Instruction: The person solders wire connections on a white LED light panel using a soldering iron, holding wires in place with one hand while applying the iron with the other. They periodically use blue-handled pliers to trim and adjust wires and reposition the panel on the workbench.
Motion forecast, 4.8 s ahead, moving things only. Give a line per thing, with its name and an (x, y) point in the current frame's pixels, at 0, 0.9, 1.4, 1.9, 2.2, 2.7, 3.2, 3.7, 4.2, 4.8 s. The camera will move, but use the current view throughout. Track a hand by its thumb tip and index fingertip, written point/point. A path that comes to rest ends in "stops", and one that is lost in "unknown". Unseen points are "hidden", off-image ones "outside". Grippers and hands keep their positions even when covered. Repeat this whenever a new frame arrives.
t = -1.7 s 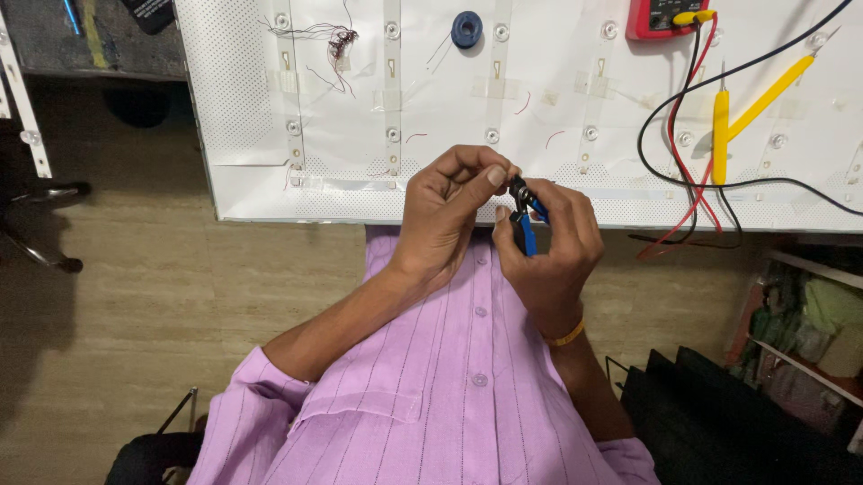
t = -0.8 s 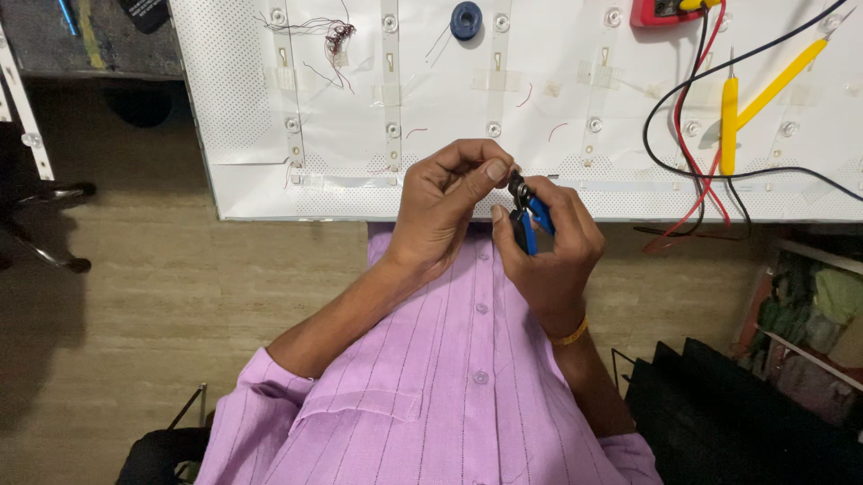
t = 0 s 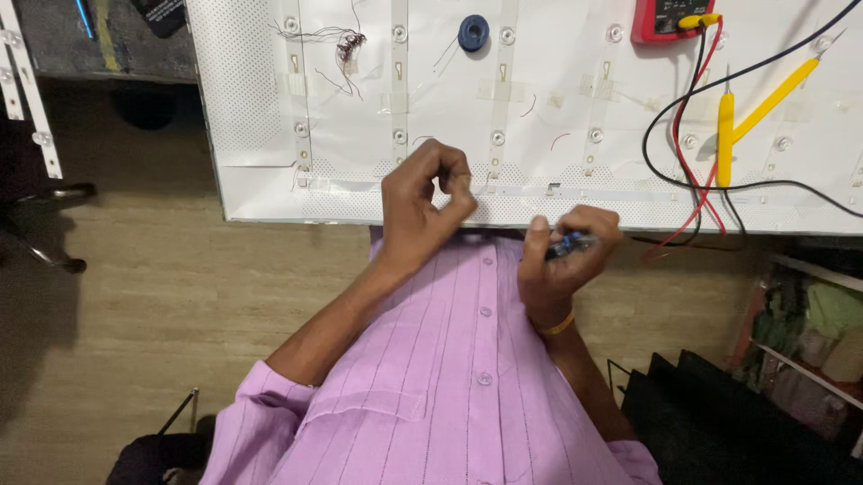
blue-handled cutting pliers: (569, 244) (566, 31) (561, 50) stops
green and black soldering iron: hidden hidden outside (681, 27) (569, 120) (481, 126) stops
short thin wire piece: (479, 193) (425, 137) hidden hidden hidden hidden (427, 61) (424, 60) (424, 59) (429, 64)
left hand: (466, 178)/(461, 174) (426, 159)/(418, 155) (398, 83)/(393, 77) (418, 67)/(413, 59) (422, 72)/(418, 63) (425, 65)/(419, 57) (426, 64)/(420, 57) (426, 58)/(419, 53) (425, 57)/(418, 52) (426, 67)/(419, 60)
right hand: (539, 220)/(569, 224) (533, 27)/outside outside outside (574, 126)/(588, 98) (469, 122)/(478, 102) stops

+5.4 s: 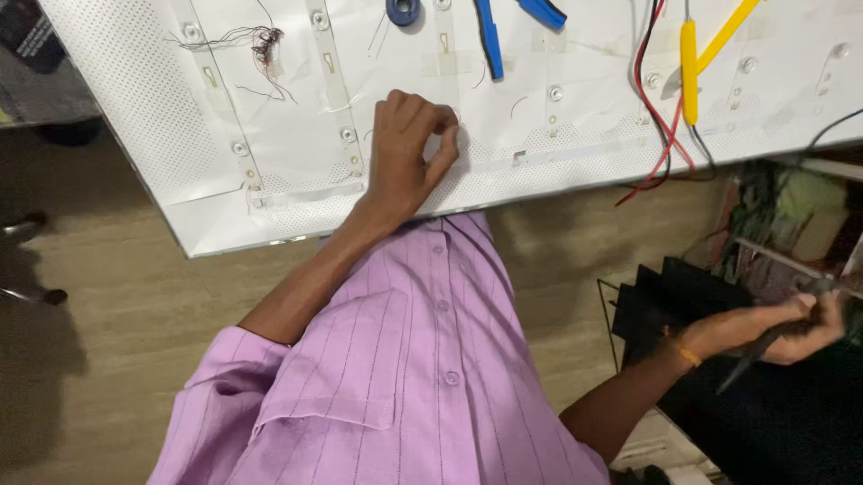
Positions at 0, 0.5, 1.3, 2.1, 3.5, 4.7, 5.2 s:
green and black soldering iron: (782, 330) (652, 172) (651, 113) (648, 117) (647, 115) (662, 108) (669, 138)
left hand: (452, 133)/(449, 126) (552, 140)/(550, 135) (559, 133)/(554, 132) (561, 135)/(556, 133) (559, 139)/(556, 131) (550, 123)/(528, 106) (392, 68)/(388, 66)
right hand: (820, 294)/(829, 285) (639, 169)/(645, 149) (634, 126)/(627, 109) (638, 128)/(623, 117) (638, 128)/(622, 116) (640, 117)/(642, 96) (658, 137)/(661, 121)

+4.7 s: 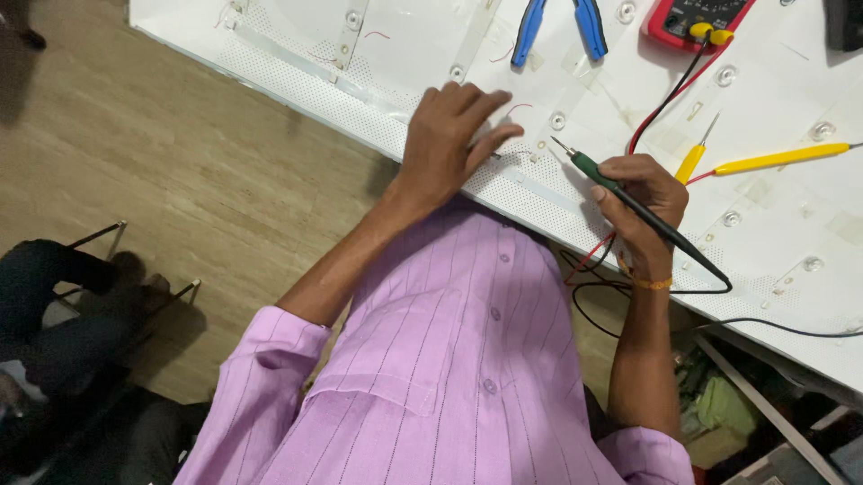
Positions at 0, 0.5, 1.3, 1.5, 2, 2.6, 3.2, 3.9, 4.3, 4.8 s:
green and black soldering iron: (618, 194) (607, 227) (544, 249) (549, 253) (517, 141) (499, 135) (514, 128) (487, 121) (471, 93) (461, 69)
short thin wire piece: (503, 55) (503, 55) (456, 71) (444, 75) (417, 84) (422, 115) (426, 92) (381, 2) outside outside
left hand: (510, 131)/(500, 98) outside (506, 69)/(506, 58) (507, 73)/(506, 59) (429, 97)/(433, 111) (432, 125)/(433, 117) (414, 66)/(421, 56) (393, 25)/(389, 23) outside outside
right hand: (595, 191)/(608, 172) (598, 220)/(610, 207) (544, 232)/(562, 225) (550, 236)/(567, 228) (466, 124)/(500, 118) (452, 136)/(481, 117) (461, 110)/(510, 111) (479, 104)/(478, 91) (458, 81)/(479, 59) (448, 60)/(462, 36)

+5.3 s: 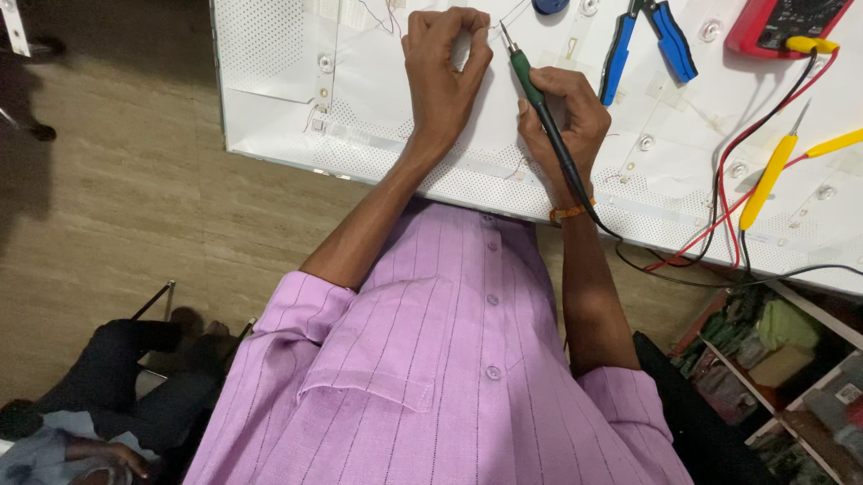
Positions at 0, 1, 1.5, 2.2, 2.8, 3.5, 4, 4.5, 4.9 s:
green and black soldering iron: (542, 110) (764, 440) (750, 292) (790, 231) (783, 238) (794, 237) stops
short thin wire piece: (494, 27) (542, 120) (633, 167) (723, 213) (731, 216) stops
left hand: (489, 36)/(485, 21) (511, 118)/(514, 110) (650, 208)/(658, 199) (677, 206)/(684, 196) (688, 208)/(689, 200) stops
right hand: (523, 100)/(535, 76) (783, 411)/(804, 412) (720, 272)/(758, 277) (766, 223)/(789, 215) (761, 241)/(763, 221) (763, 241)/(761, 224) (754, 237)/(754, 221) stops

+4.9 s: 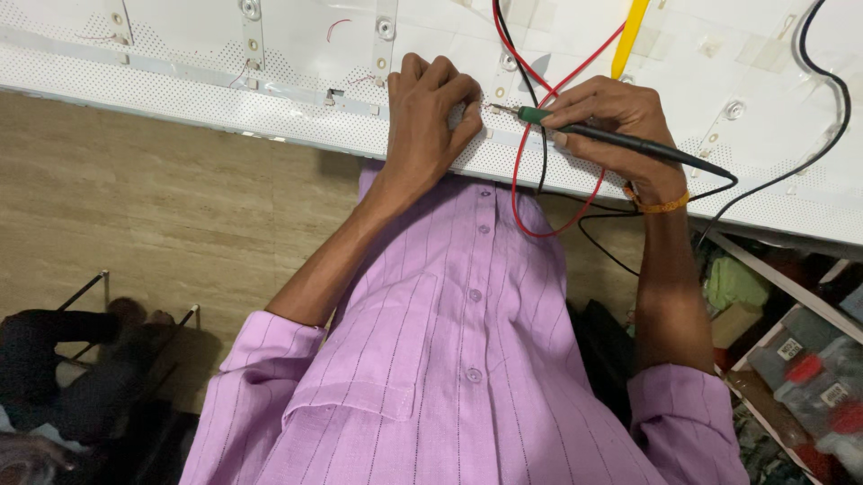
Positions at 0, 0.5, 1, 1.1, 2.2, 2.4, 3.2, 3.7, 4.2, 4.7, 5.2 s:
green and black soldering iron: (592, 132) (592, 130) (596, 127) (596, 126) (597, 129) (599, 129) (590, 192) (493, 165) (481, 173) (533, 225) (543, 276)
short thin wire piece: (487, 106) (487, 107) (487, 106) (487, 104) (488, 104) (485, 107) (512, 113) stops
left hand: (478, 111)/(476, 100) (479, 112)/(477, 101) (480, 114)/(476, 102) (480, 113)/(476, 102) (481, 118)/(477, 106) (476, 114)/(469, 102) (357, 30)/(337, 8) (370, 53)/(363, 38) outside (288, 114)/(284, 101) (455, 177)/(506, 126)
right hand: (558, 142)/(554, 121) (559, 142)/(554, 120) (565, 140)/(561, 117) (564, 139)/(561, 117) (567, 136)/(565, 115) (570, 135)/(569, 114) (569, 181)/(591, 156) (474, 149)/(496, 122) (469, 143)/(486, 122) (542, 200)/(563, 180) (561, 256)/(579, 236)

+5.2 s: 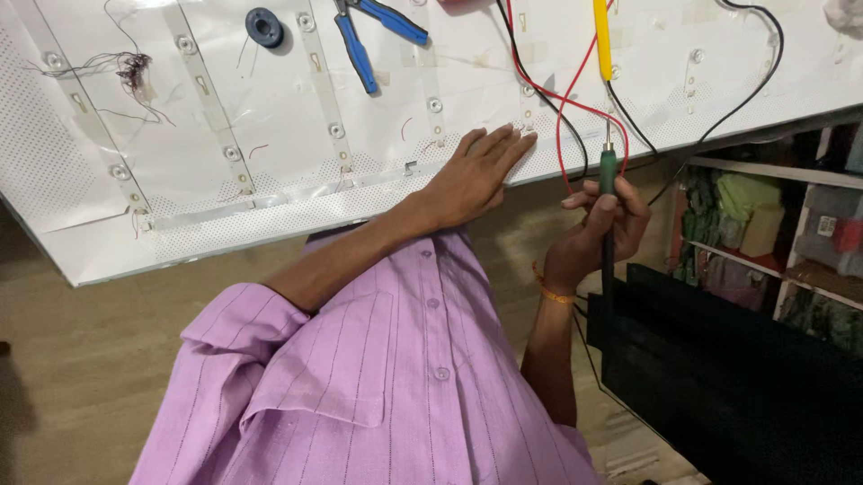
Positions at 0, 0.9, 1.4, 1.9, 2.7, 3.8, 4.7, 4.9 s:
green and black soldering iron: (608, 218) (646, 188) (653, 168) (649, 160) (646, 176) (646, 176) (645, 174) (641, 172)
left hand: (500, 186)/(527, 133) (506, 136)/(509, 123) (498, 144)/(513, 128) (513, 143)/(500, 131) (514, 148)/(512, 138) (517, 142)/(518, 136) (512, 156)/(518, 145) (507, 169)/(521, 153)
right hand: (615, 198)/(619, 180) (644, 171)/(648, 156) (649, 152)/(651, 137) (646, 145)/(646, 130) (644, 160)/(646, 147) (643, 160)/(645, 146) stops

